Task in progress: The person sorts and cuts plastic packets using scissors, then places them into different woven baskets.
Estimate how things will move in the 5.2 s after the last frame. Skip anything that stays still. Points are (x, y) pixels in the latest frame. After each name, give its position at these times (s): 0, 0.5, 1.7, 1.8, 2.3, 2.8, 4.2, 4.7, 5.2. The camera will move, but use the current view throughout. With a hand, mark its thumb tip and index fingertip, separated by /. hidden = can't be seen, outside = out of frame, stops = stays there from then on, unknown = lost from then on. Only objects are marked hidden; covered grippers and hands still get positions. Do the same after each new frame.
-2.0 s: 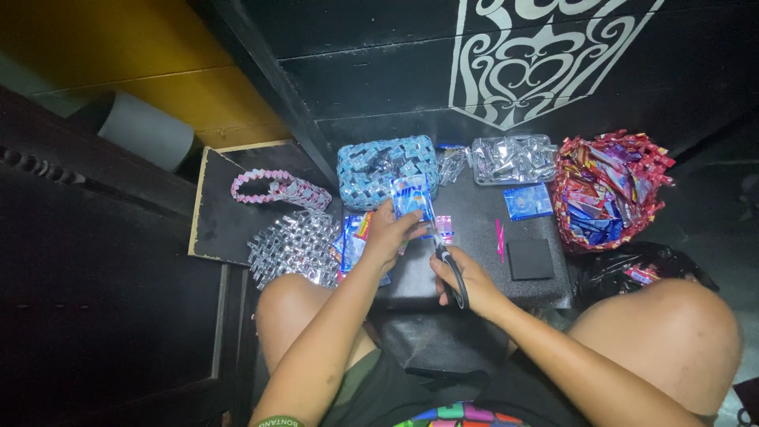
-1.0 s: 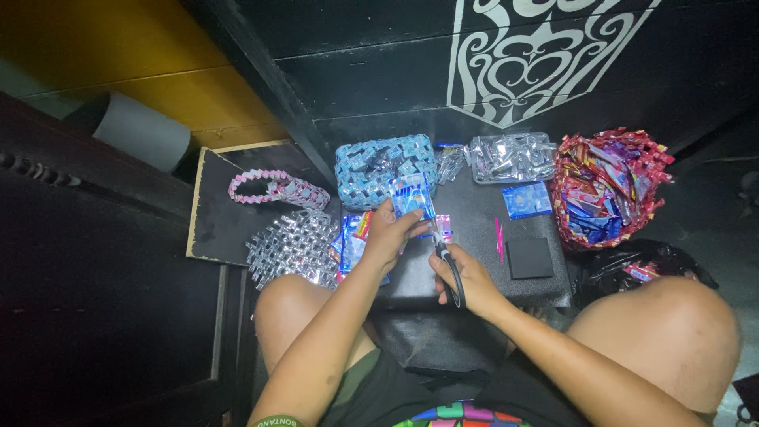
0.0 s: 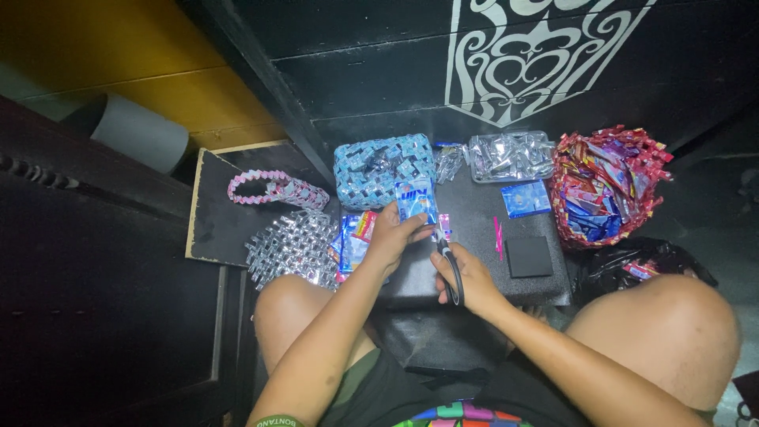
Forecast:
black-handled scissors: (445, 250) (447, 248) (448, 248) (448, 249) (450, 244) (453, 244) (473, 217) stops
blue Klin packet: (416, 204) (420, 206) (421, 207) (421, 207) (425, 209) (430, 213) (444, 233) (432, 228) (431, 229)
left hand: (424, 215)/(416, 207) (429, 219)/(420, 210) (431, 220)/(421, 210) (431, 219)/(422, 211) (433, 223)/(424, 212) (440, 227)/(433, 216) (449, 242)/(443, 229) (433, 220)/(431, 223) (442, 236)/(430, 218)
right hand: (435, 255)/(435, 262) (438, 251)/(437, 261) (437, 251)/(437, 263) (437, 250)/(437, 262) (438, 246)/(438, 257) (441, 244)/(441, 257) (453, 243)/(469, 217) (452, 247)/(464, 216) (458, 243)/(470, 212)

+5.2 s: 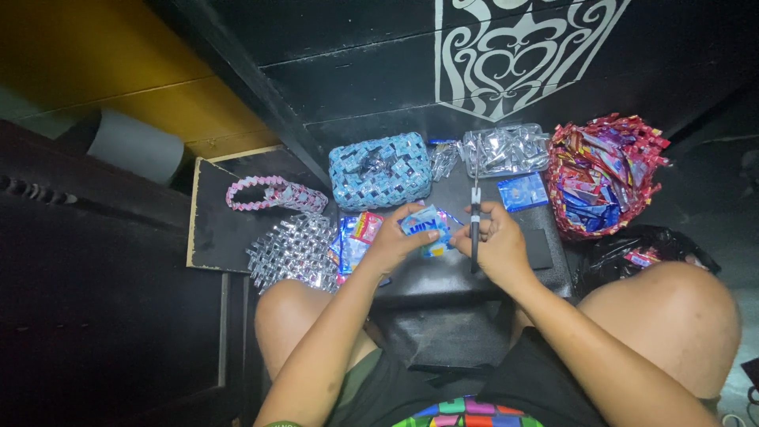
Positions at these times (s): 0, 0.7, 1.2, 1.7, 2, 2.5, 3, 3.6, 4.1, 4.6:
black-handled scissors: (476, 213) (464, 238) (435, 254) (436, 253) (435, 254) (436, 255) (439, 255) (440, 253) (452, 236) (550, 181)
blue Klin packet: (428, 229) (407, 199) (416, 205) (420, 208) (422, 210) (419, 209) (422, 212) (421, 213) (409, 214) (418, 214)
left hand: (439, 235)/(427, 218) (406, 210)/(398, 201) (413, 216)/(403, 206) (416, 221)/(406, 209) (418, 222)/(408, 210) (414, 221)/(404, 211) (416, 224)/(405, 211) (420, 227)/(409, 212) stops
right hand: (456, 242)/(467, 211) (441, 250)/(458, 240) (421, 267)/(428, 261) (422, 263)/(426, 262) (423, 263)/(427, 267) (423, 260)/(426, 270) (426, 260)/(428, 265) (426, 256)/(430, 262) (443, 240)/(448, 239) (532, 187)/(529, 199)

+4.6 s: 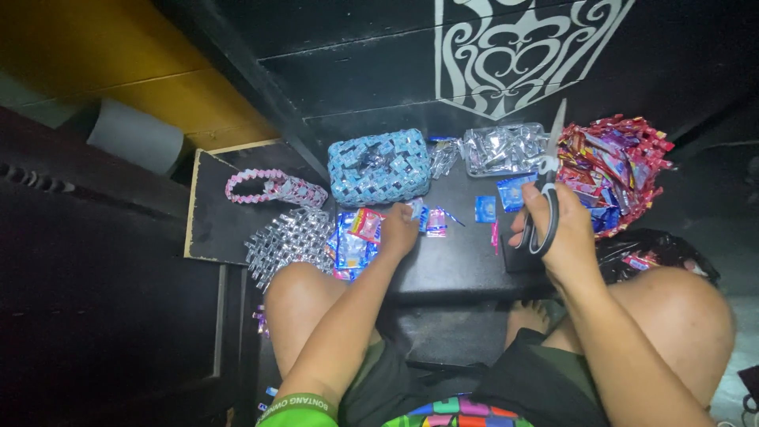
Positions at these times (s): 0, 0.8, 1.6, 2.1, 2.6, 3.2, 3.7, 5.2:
black-handled scissors: (547, 181) (532, 189) (530, 191) (563, 188) (612, 180) (547, 173) (544, 181) (489, 189)
blue Klin packet: (516, 192) (516, 192) (516, 192) (516, 192) (516, 192) (516, 192) (516, 192) (443, 209)
small blue packet piece: (485, 209) (485, 209) (485, 209) (485, 209) (495, 202) (425, 213) (424, 224) hidden
left hand: (414, 222)/(410, 214) (418, 232)/(418, 233) (460, 249)/(460, 232) (477, 233)/(479, 226) (493, 234)/(494, 217) (436, 237)/(428, 227) (434, 259)/(429, 249) (436, 233)/(431, 212)
right hand: (529, 187)/(526, 199) (511, 201)/(515, 196) (507, 203)/(513, 199) (540, 198)/(542, 196) (585, 186)/(585, 182) (534, 194)/(555, 186) (537, 199)/(555, 190) (460, 212)/(487, 184)

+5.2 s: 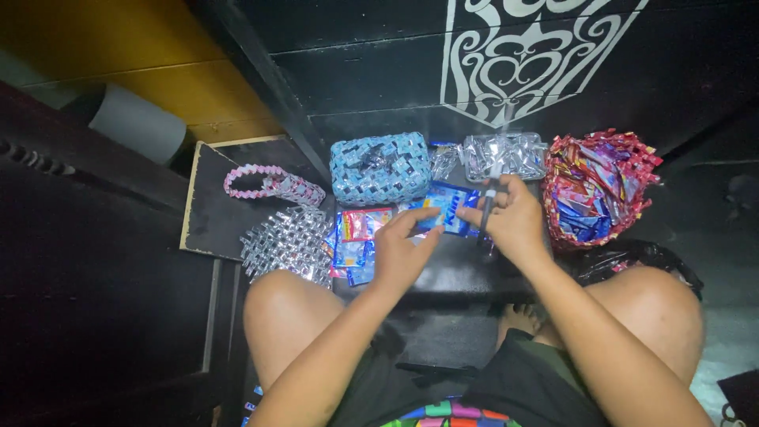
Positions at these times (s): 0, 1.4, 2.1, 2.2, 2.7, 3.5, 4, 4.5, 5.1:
black-handled scissors: (491, 190) (495, 187) (477, 193) (470, 202) (444, 261) (444, 237) stops
blue Klin packet: (446, 208) (436, 199) (425, 207) (418, 201) (389, 192) (403, 196) (405, 196) (410, 200) (414, 201)
left hand: (438, 231)/(434, 211) (425, 208)/(422, 203) (438, 218)/(432, 222) (429, 213)/(425, 218) (408, 196)/(398, 198) (420, 202)/(411, 208) (420, 204)/(410, 209) (426, 208)/(416, 212) (431, 213)/(421, 215)
right hand: (462, 211)/(489, 185) (467, 210)/(482, 187) (461, 224)/(470, 203) (452, 228)/(464, 214) (430, 275)/(443, 269) (444, 237)/(437, 251) (439, 242)/(439, 256) stops

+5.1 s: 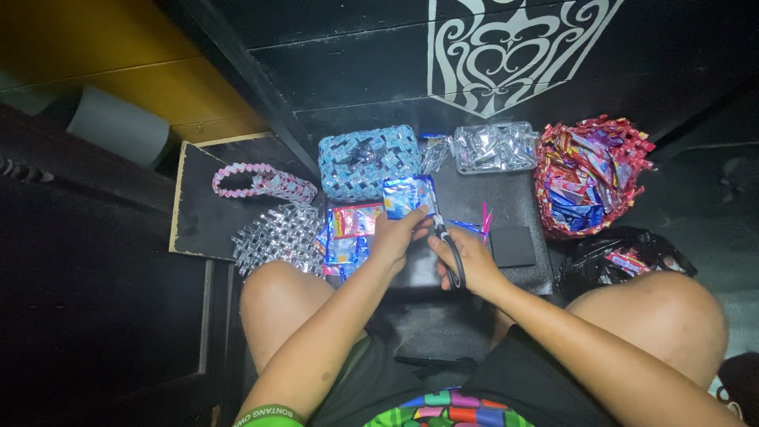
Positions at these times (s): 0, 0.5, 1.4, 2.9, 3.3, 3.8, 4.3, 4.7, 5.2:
black-handled scissors: (441, 230) (450, 232) (465, 199) (435, 236) (436, 234) (437, 232) (441, 230) (472, 197) (484, 200)
blue Klin packet: (409, 197) (415, 204) (419, 198) (399, 186) (402, 188) (405, 190) (412, 195) (432, 202) (439, 209)
left hand: (427, 208)/(417, 211) (434, 212)/(424, 217) (436, 210)/(429, 213) (418, 199)/(404, 196) (420, 202)/(407, 199) (423, 206)/(411, 201) (432, 212)/(419, 206) (430, 220)/(424, 220) (447, 213)/(441, 212)
right hand: (433, 237)/(434, 246) (437, 234)/(440, 249) (447, 228)/(461, 207) (429, 243)/(431, 257) (431, 242)/(431, 253) (430, 240)/(433, 255) (433, 240)/(435, 253) (453, 216)/(470, 206) (453, 223)/(470, 207)

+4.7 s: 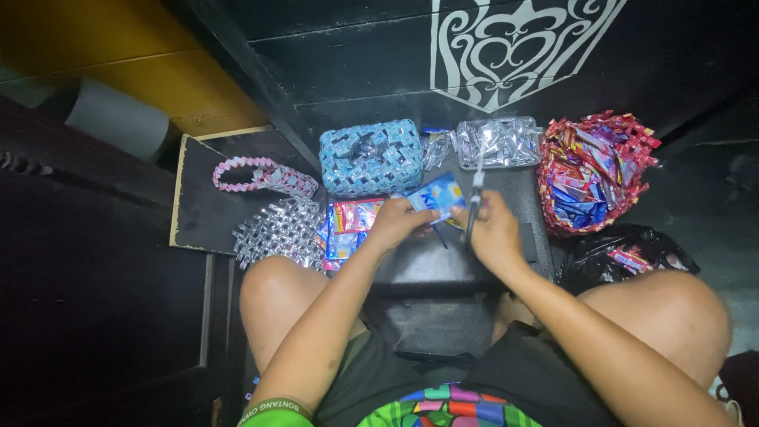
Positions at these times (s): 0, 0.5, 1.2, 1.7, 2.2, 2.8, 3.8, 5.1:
black-handled scissors: (477, 193) (489, 197) (437, 235) (437, 234) (436, 233) (437, 232) (442, 229) (461, 217)
blue Klin packet: (436, 198) (443, 205) (399, 183) (401, 184) (401, 185) (403, 185) (412, 191) (423, 200)
left hand: (434, 216)/(428, 216) (451, 209)/(445, 208) (414, 193)/(401, 188) (417, 194)/(404, 191) (417, 194)/(406, 191) (418, 196)/(408, 191) (427, 204)/(416, 198) (428, 207)/(422, 205)
right hand: (457, 212)/(475, 202) (457, 220)/(474, 203) (429, 247)/(429, 249) (428, 243)/(428, 249) (429, 241)/(430, 248) (429, 242)/(430, 247) (432, 236)/(433, 246) (445, 223)/(451, 230)

